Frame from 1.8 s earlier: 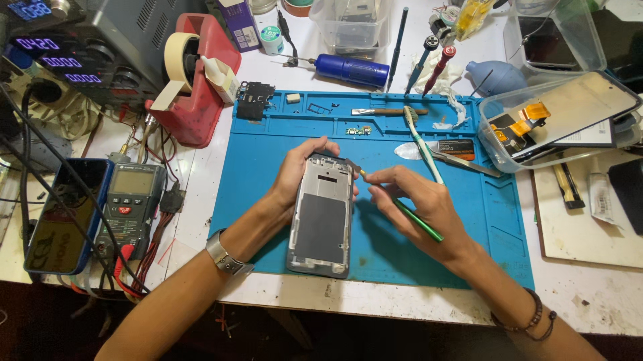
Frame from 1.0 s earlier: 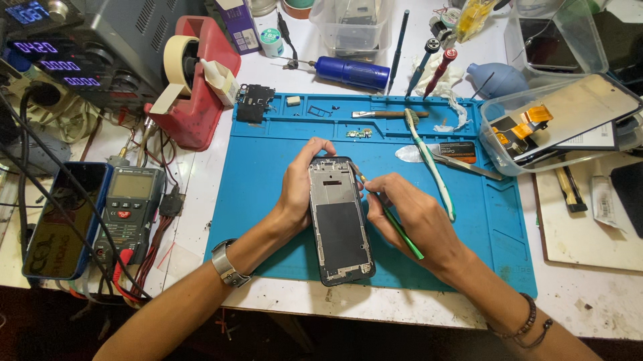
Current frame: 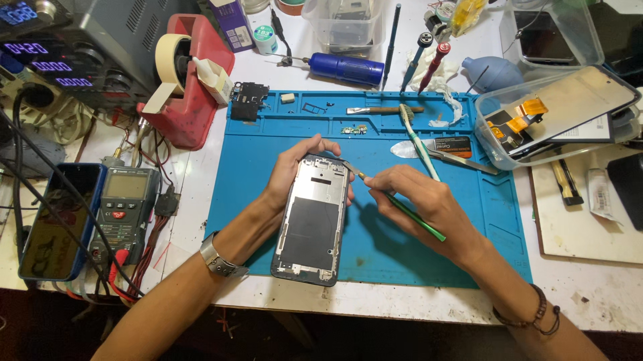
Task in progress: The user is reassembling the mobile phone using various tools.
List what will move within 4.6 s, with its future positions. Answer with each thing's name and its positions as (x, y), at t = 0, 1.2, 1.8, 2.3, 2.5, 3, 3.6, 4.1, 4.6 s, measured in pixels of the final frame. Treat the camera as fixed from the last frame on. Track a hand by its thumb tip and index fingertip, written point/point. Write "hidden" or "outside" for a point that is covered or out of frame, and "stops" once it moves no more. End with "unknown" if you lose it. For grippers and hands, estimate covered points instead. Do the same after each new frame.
silver and black phone frame: (312, 220) (311, 239) (311, 241) (310, 242) (314, 244) (309, 246) (325, 259) (323, 258) (318, 234)
green-handled precision knife: (400, 206) (399, 212) (397, 214) (393, 216) (395, 217) (409, 205) (390, 195) (398, 191) (420, 195)
left hand: (323, 141)/(349, 159) (329, 141)/(365, 184) (329, 141)/(369, 188) (328, 142)/(370, 191) (329, 141)/(370, 191) (320, 141)/(374, 201) (333, 151)/(383, 209) (329, 135)/(382, 188) (307, 134)/(366, 175)
right hand: (374, 200)/(370, 199) (369, 205)/(367, 206) (365, 208)/(365, 208) (360, 208)/(360, 207) (363, 209)/(363, 210) (383, 197)/(377, 189) (358, 197)/(356, 193) (368, 185)/(370, 189) (398, 169)/(380, 190)

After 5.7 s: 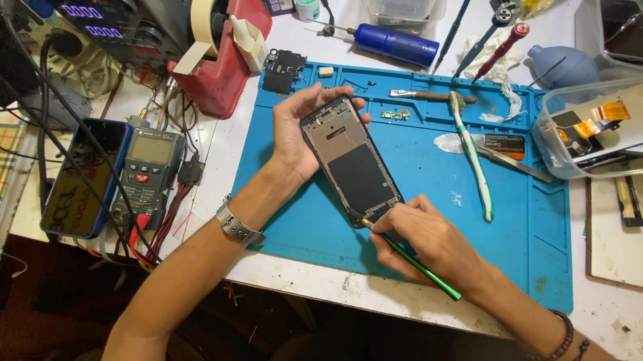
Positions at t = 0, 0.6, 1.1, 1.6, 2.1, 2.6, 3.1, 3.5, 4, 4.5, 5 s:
silver and black phone frame: (351, 161) (342, 149) (338, 134) (377, 146) (400, 218) (359, 169) (356, 168) (344, 148) (341, 149) (338, 152) (338, 154)
green-handled precision knife: (407, 257) (412, 259) (438, 215) (482, 189) (476, 179) (464, 189) (453, 201) (417, 234) (422, 235) (426, 211) (434, 209)
left hand: (321, 89)/(351, 91) (299, 82)/(331, 82) (293, 77)/(310, 75) (309, 74)/(333, 88) (398, 181)/(416, 147) (337, 129)/(353, 114) (358, 134)/(355, 118) (333, 101)/(345, 86) (332, 107)/(340, 79) (332, 114)/(338, 86) (332, 114)/(338, 88)
right hand: (372, 242)/(373, 240) (373, 246)/(382, 249) (410, 203)/(400, 196) (442, 169)/(461, 182) (433, 170)/(450, 172) (444, 176)/(439, 172) (428, 183)/(426, 176) (395, 220)/(391, 214) (394, 218)/(392, 214) (407, 196)/(399, 183) (409, 204)/(407, 190)

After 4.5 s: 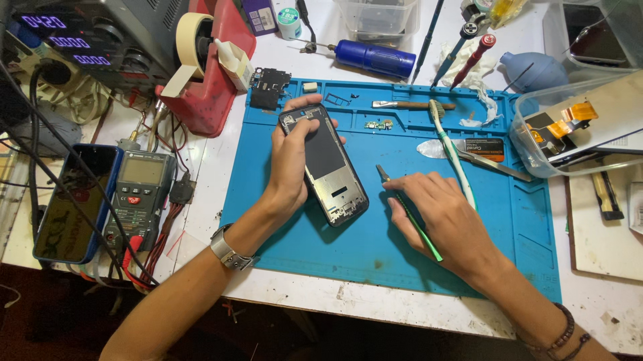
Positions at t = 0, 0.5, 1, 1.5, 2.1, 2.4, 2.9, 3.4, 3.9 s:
green-handled precision knife: (411, 217) (419, 215) (400, 244) (401, 239) (401, 239) (401, 239) (401, 238) (397, 234) (394, 231)
left hand: (316, 128)/(320, 102) (316, 129)/(320, 104) (307, 127)/(308, 104) (300, 125)/(298, 101) (299, 126)/(297, 102) (299, 125)/(298, 102) (299, 126)/(298, 101) (300, 127)/(299, 103) (305, 129)/(304, 106)
right hand: (392, 204)/(384, 191) (394, 212)/(392, 198) (385, 230)/(374, 222) (381, 228)/(381, 223) (379, 229)/(380, 223) (380, 229)/(381, 224) (379, 229)/(382, 228) (376, 220)/(384, 230) (373, 213)/(383, 228)

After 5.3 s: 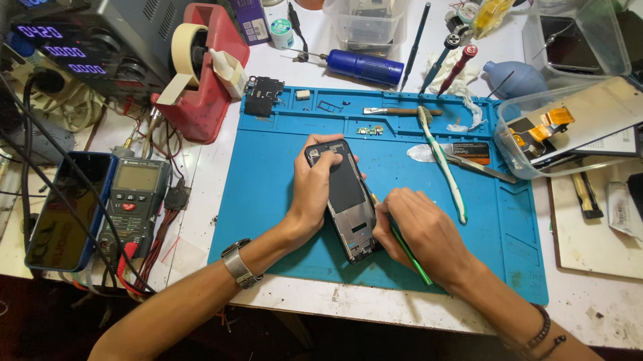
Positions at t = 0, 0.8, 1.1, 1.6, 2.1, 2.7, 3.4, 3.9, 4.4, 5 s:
silver and black phone frame: (345, 201) (351, 210) (353, 219) (351, 216) (355, 218) (355, 218) (345, 215) (341, 223) (336, 225) (336, 226)
green-handled precision knife: (398, 236) (401, 227) (404, 220) (421, 212) (420, 216) (413, 220) (413, 217) (441, 222) (430, 219) (432, 226)
left hand: (339, 160)/(346, 142) (353, 171)/(366, 152) (364, 176)/(378, 159) (374, 179)/(388, 157) (378, 185)/(393, 164) (371, 183)/(387, 163) (371, 179)/(385, 160) (362, 186)/(390, 176) (363, 187)/(391, 178) (362, 192)/(391, 186)
right hand: (377, 216)/(386, 229) (379, 208)/(387, 217) (382, 204)/(392, 213) (394, 203)/(396, 201) (394, 204)/(397, 203) (389, 205)/(396, 211) (388, 204)/(387, 202) (400, 212)/(409, 208) (396, 209)/(400, 206) (398, 212)/(402, 211)

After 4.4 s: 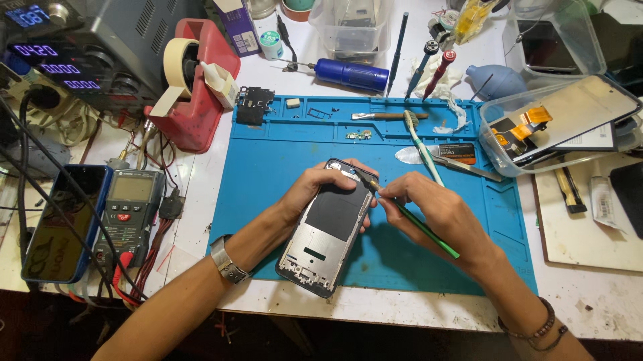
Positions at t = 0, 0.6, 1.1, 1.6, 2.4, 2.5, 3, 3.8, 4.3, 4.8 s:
silver and black phone frame: (327, 228) (326, 229) (329, 200) (327, 201) (327, 208) (328, 208) (314, 192) (307, 179) (265, 146) (290, 161)
green-handled precision knife: (410, 216) (414, 222) (409, 187) (397, 185) stops
white and green toothbrush: (429, 163) (429, 163) (429, 163) (427, 158) (386, 168) (385, 170) (404, 153) (378, 184) (344, 217) (342, 220)
left hand: (351, 189)/(378, 180) (350, 194)/(378, 188) (331, 152)/(347, 147) (304, 131)/(346, 147) (317, 138)/(351, 161) (318, 136)/(355, 158) (292, 121)/(337, 135) (268, 116)/(314, 118) (192, 113)/(235, 91) (237, 115)/(273, 110)
right hand: (383, 210)/(386, 207) (386, 213)/(389, 211) (411, 187)/(399, 176) (437, 176)/(429, 149) (417, 189)/(381, 171) (410, 189)/(377, 176) (430, 173)/(399, 151) (394, 200)/(367, 189) (358, 228)/(331, 219) (377, 230)/(330, 218)

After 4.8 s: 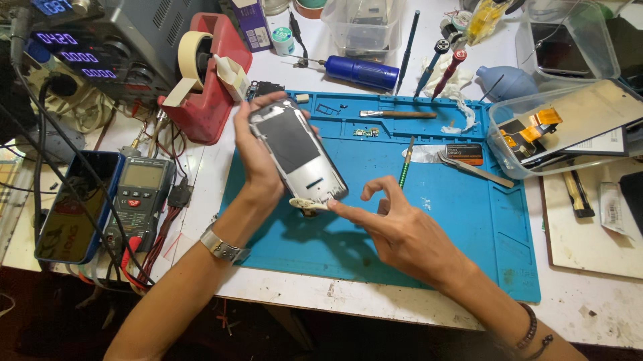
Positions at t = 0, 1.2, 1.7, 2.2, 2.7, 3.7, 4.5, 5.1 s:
silver and black phone frame: (297, 153) (329, 187) (354, 191) (392, 167) (587, 98) outside outside outside
white and green toothbrush: (347, 213) (424, 157) (430, 176) stops
phone screen with orange flex cable: (573, 118) (573, 118) (573, 118) (573, 118) (573, 118) (573, 118) (573, 118) (593, 111)
left hand: (248, 106)/(283, 103) (322, 138)/(357, 124) (341, 138)/(365, 141) (347, 139)/(373, 157) (354, 139)/(383, 166) (388, 169)/(397, 178) (562, 161)/(568, 123) (559, 162)/(572, 104)
right hand: (381, 226)/(335, 211) (426, 173)/(429, 143) (388, 205)/(368, 188) (413, 186)/(411, 137) (606, 120)/(641, 72) outside outside outside

